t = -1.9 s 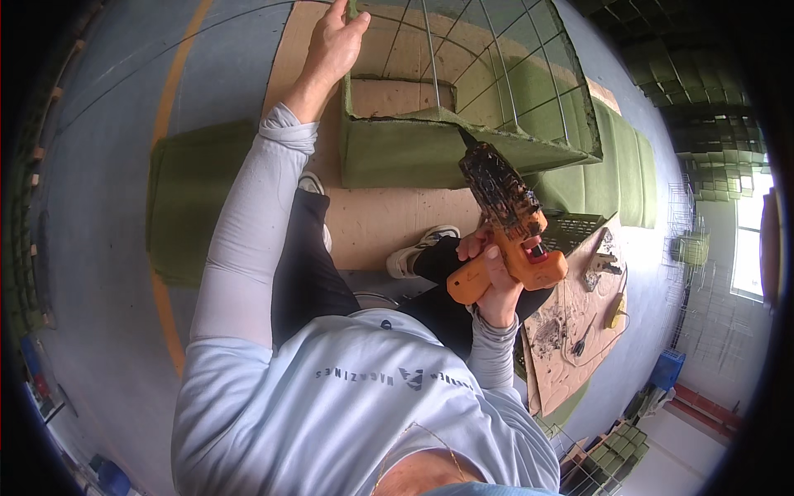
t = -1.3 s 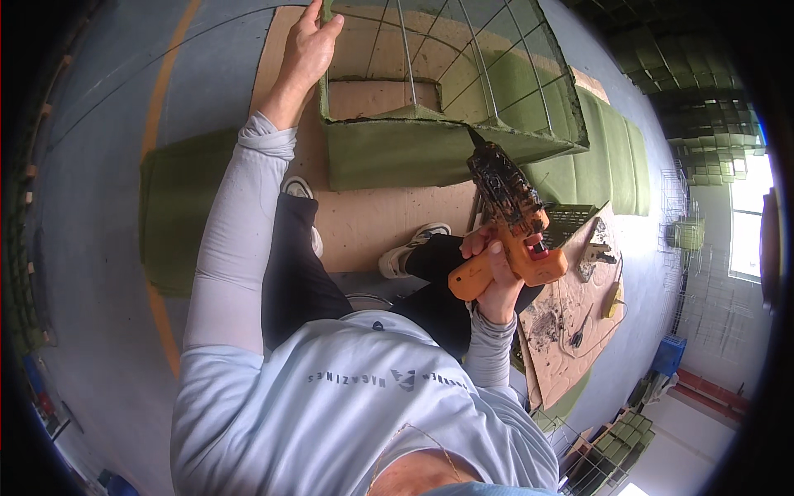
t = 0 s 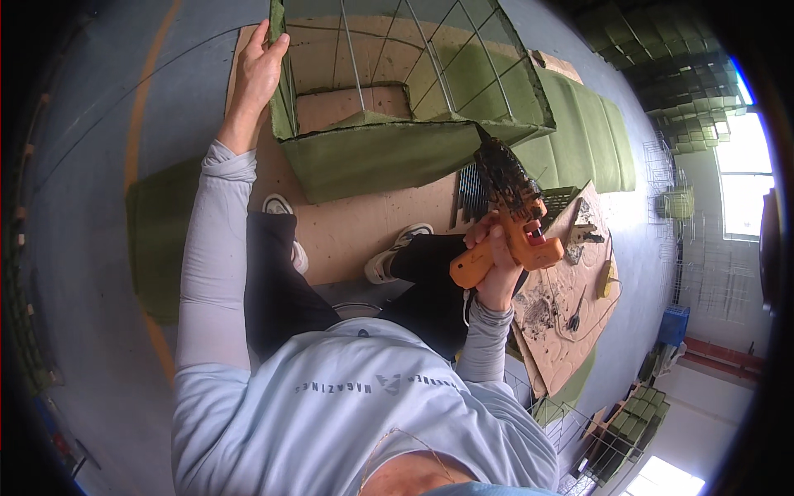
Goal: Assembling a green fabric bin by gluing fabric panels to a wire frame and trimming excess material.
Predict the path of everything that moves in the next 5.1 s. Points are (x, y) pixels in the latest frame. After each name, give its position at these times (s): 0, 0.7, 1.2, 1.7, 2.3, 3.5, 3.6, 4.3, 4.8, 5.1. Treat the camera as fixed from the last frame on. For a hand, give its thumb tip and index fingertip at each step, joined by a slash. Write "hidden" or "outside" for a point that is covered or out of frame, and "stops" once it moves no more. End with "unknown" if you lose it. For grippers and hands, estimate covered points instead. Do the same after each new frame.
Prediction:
orange hot glue gun: (516, 213) (527, 211) (533, 210) (536, 207) (538, 208) (534, 207) (544, 213) (609, 191) (564, 190) (565, 193)
left hand: (287, 32)/(268, 20) (280, 35)/(264, 23) (280, 35)/(268, 22) (278, 34)/(262, 23) (277, 35)/(261, 23) (229, 28)/(227, 19) (212, 24)/(216, 15) (592, 217)/(586, 189) (552, 226)/(546, 197) (550, 232)/(545, 203)
right hand: (494, 228)/(494, 212) (505, 223)/(505, 211) (511, 216)/(510, 207) (515, 214)/(514, 205) (518, 215)/(516, 204) (526, 223)/(537, 206) (534, 229)/(546, 212) (596, 205)/(587, 177) (451, 166)/(450, 165) (449, 184)/(449, 179)

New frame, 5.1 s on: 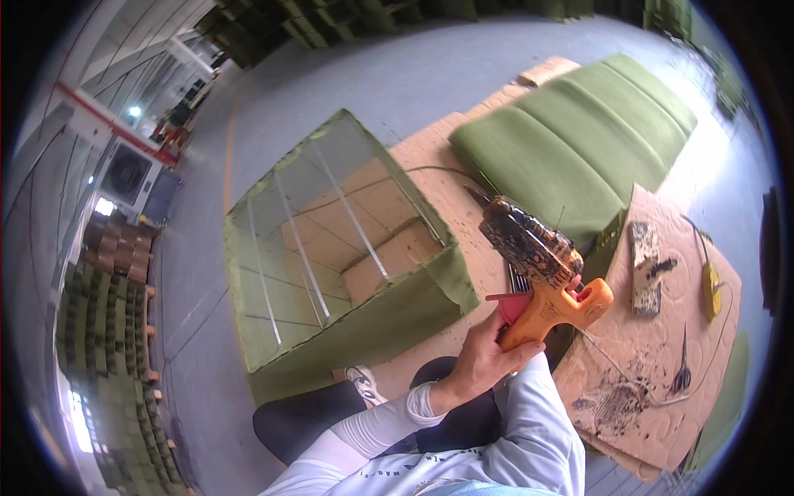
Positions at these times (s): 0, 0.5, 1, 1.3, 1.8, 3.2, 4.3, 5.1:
orange hot glue gun: (548, 275) (521, 243) (562, 270) (576, 283) (579, 292) (380, 389) (393, 379) (450, 354)
black glue stick: hidden (622, 248) (605, 345) (633, 364) (654, 404) outside (486, 485) (542, 473)
left hand: (537, 344)/(527, 305) (524, 308)/(517, 276) (541, 324)/(546, 299) (550, 340)/(555, 309) (557, 345)/(568, 319) (221, 313)/(235, 295) (228, 312)/(244, 295) (231, 310)/(244, 295)
right hand: (495, 291)/(495, 286) (592, 318)/(580, 307) (601, 410)/(599, 398) (648, 422)/(653, 410) (613, 461)/(626, 451) (368, 419)/(374, 383) (384, 399)/(382, 385) (438, 373)/(433, 361)

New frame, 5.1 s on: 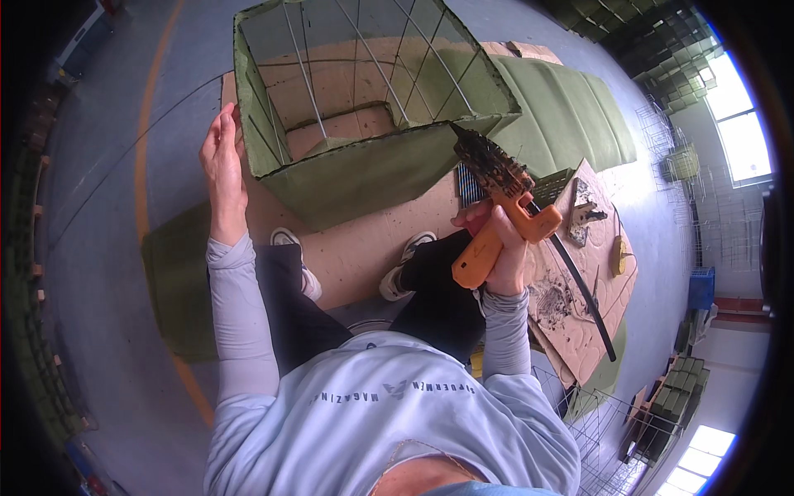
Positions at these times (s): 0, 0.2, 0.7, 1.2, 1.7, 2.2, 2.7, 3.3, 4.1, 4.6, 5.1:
orange hot glue gun: (509, 195) (514, 194) (526, 191) (544, 188) (557, 182) (552, 189) (551, 183) (552, 184) (536, 190) (535, 190) (519, 193)
black glue stick: (587, 293) (589, 293) (591, 292) (599, 293) (605, 290) (601, 290) (606, 285) (606, 284) (599, 287) (597, 288) (591, 289)
right hand: (495, 210)/(481, 202) (501, 207)/(488, 202) (513, 201)/(500, 200) (529, 195)/(517, 195) (542, 186)/(529, 188) (538, 191)/(524, 195) (540, 187)/(524, 193) (541, 188)/(526, 194) (521, 197)/(507, 203) (519, 197)/(506, 204) (507, 203)/(492, 210)

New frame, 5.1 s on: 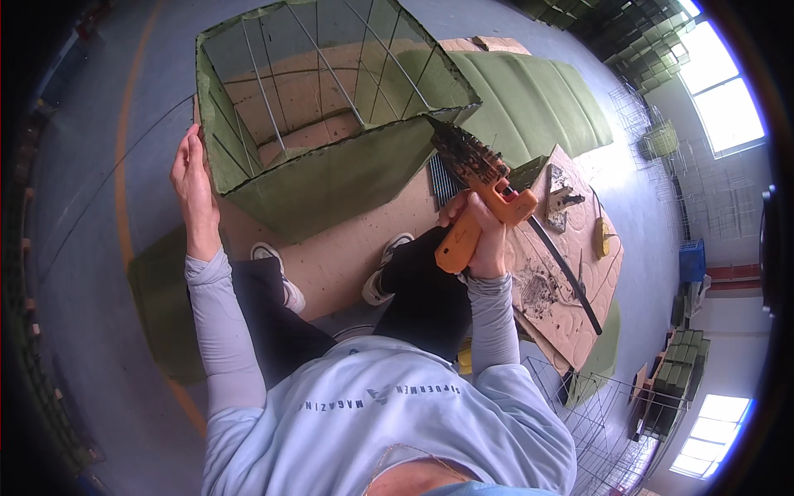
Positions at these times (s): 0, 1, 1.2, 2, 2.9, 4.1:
orange hot glue gun: (485, 184) (458, 193) (424, 199) (323, 237) (315, 239) (298, 247)
black glue stick: (569, 273) (537, 292) (518, 295) (473, 291) (471, 294) (458, 298)
right hand: (473, 195)/(459, 203) (467, 196)/(454, 203) (443, 207)/(434, 205) (368, 239)/(361, 229) (355, 246)/(347, 240) (346, 246)/(340, 237)

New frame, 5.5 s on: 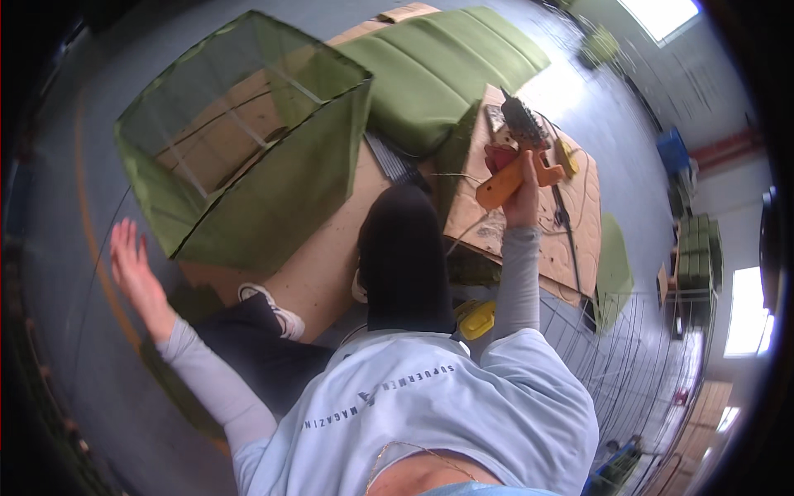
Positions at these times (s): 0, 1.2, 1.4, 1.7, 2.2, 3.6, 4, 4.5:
orange hot glue gun: (526, 146) (496, 166) stops
black glue stick: (568, 236) (517, 228) (536, 212) stops
green mesh fabric sheet: (192, 341) (192, 341) (192, 341) (195, 375) (184, 379) (120, 411) (94, 291) (190, 119)
left hand: (113, 242)/(119, 225) (253, 371)/(258, 375) (264, 363)/(259, 366) (257, 357)/(248, 358) (198, 384)/(201, 384) unknown
right hand: (529, 154)/(505, 146) (509, 152)/(508, 164) (536, 157)/(537, 169) (549, 142)/(551, 157) (506, 98)/(512, 103) (109, 331)/(124, 326) (125, 180)/(138, 193) (332, 17)/(344, 33)

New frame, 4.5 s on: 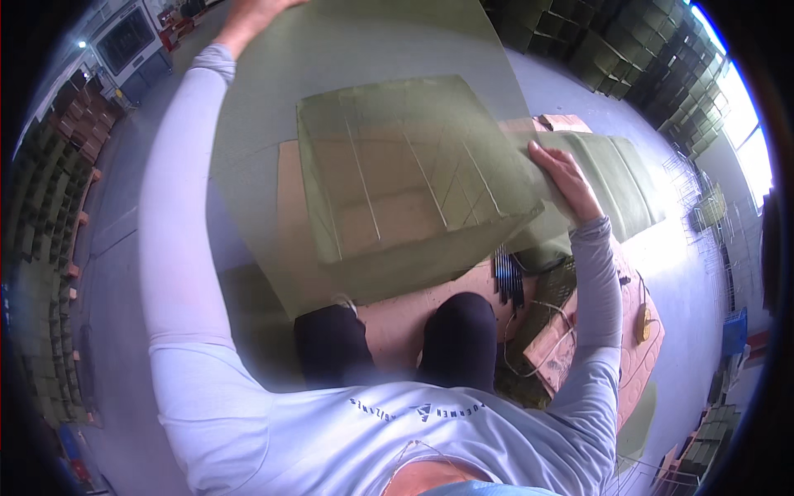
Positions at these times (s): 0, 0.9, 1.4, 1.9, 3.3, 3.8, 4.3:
green mesh fabric sheet: (372, 149) (400, 160) (403, 153) (384, 143) (414, 177) (421, 181) (407, 178)
left hand: outside (305, 73)/(291, 77) (304, 167)/(296, 181) (281, 173)/(281, 179) (283, 188)/(284, 195) (280, 241)/(281, 263) (291, 258)/(289, 271)
right hand: (535, 144)/(531, 155) (521, 142)/(521, 159) (536, 148)/(525, 122) (531, 136)/(521, 135) (532, 162)/(529, 170) (559, 184)/(543, 204) (544, 196)/(538, 204)

